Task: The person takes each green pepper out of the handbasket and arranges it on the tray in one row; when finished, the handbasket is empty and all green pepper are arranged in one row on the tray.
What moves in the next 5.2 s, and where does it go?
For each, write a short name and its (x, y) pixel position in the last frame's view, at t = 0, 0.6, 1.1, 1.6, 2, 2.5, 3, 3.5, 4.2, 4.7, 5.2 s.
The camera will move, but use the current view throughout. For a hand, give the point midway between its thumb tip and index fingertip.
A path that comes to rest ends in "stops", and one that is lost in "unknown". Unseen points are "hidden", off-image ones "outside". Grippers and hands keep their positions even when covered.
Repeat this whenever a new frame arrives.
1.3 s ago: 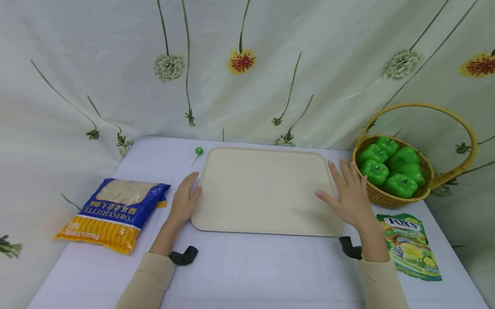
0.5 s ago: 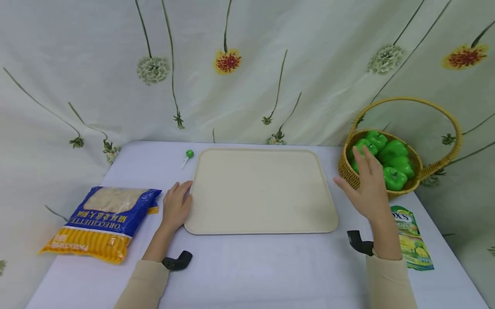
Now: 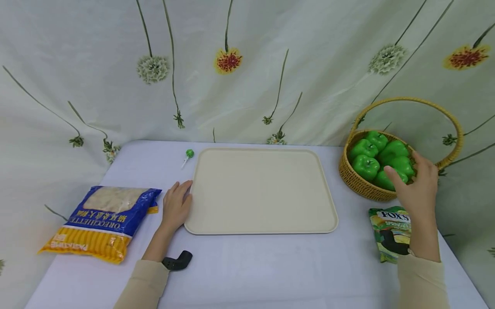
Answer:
green bell pepper: (388, 180) (388, 180) (388, 180) (388, 180) (391, 179) (390, 180) (395, 174) (395, 163) (322, 160) (246, 160) (211, 164)
right hand: (391, 159) (400, 165) (393, 171) (388, 174) (388, 176) (387, 177) (395, 170) (395, 158) (320, 154) (242, 154) (203, 158)

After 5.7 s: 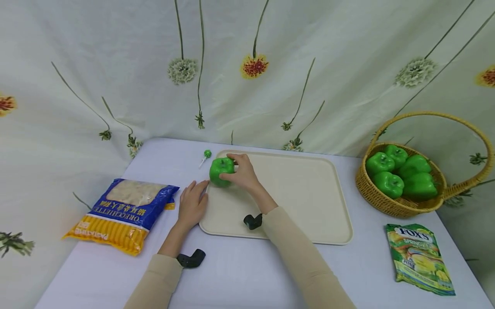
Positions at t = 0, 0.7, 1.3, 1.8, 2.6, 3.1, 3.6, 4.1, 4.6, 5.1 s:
right hand: (214, 164) (210, 167) (220, 165) (262, 173) (370, 166) (389, 170) (389, 173) (385, 174) (380, 177) (379, 177)

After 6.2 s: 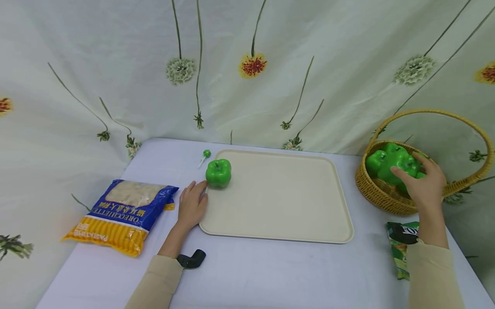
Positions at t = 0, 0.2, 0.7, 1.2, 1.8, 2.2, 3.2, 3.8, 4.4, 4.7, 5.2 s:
green bell pepper: (402, 170) (390, 165) (338, 165) (287, 169) (254, 170) (248, 173) (242, 174) stops
right hand: (394, 159) (384, 155) (330, 157) (277, 162) (242, 165) (234, 167) (230, 170) (231, 170) (251, 168) (290, 162) (358, 153)

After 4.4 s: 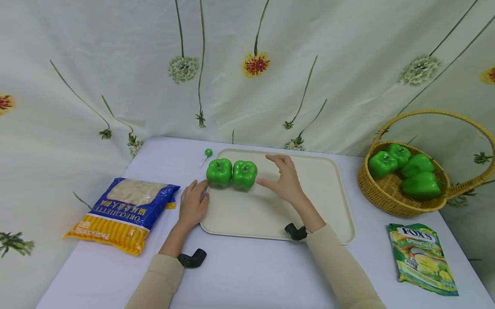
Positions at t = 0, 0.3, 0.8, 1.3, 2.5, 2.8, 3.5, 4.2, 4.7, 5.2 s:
green bell pepper: (382, 164) (382, 164) (382, 164) (382, 164) (383, 163) (383, 163) (384, 165) (396, 159) (375, 161) (323, 172)
right hand: (253, 167) (292, 162) (361, 154) (388, 151) (381, 160) (379, 160) (381, 161) (393, 155) (371, 158) (318, 170)

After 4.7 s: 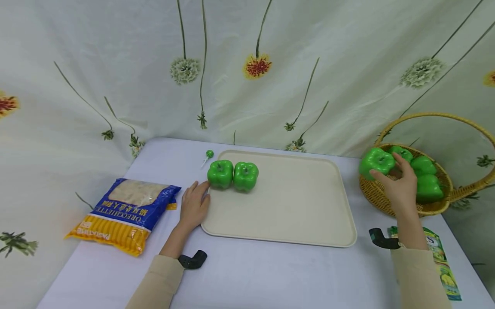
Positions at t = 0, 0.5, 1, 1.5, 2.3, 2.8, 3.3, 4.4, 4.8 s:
green bell pepper: (377, 163) (324, 174) (284, 178) (273, 180) stops
right hand: (373, 160) (319, 171) (278, 176) (267, 177) (263, 175) (264, 175) (265, 175) (379, 169) (419, 172)

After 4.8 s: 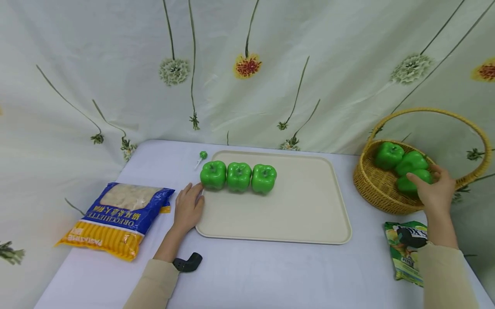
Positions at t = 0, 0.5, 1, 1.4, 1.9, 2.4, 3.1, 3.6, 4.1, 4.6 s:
green bell pepper: (415, 182) (415, 182) (414, 182) (412, 181) (411, 180) (408, 181) (412, 181) (410, 171) (378, 171) (317, 181)
right hand: (411, 168) (412, 173) (409, 175) (407, 177) (404, 176) (402, 177) (410, 176) (410, 169) (375, 167) (313, 179)

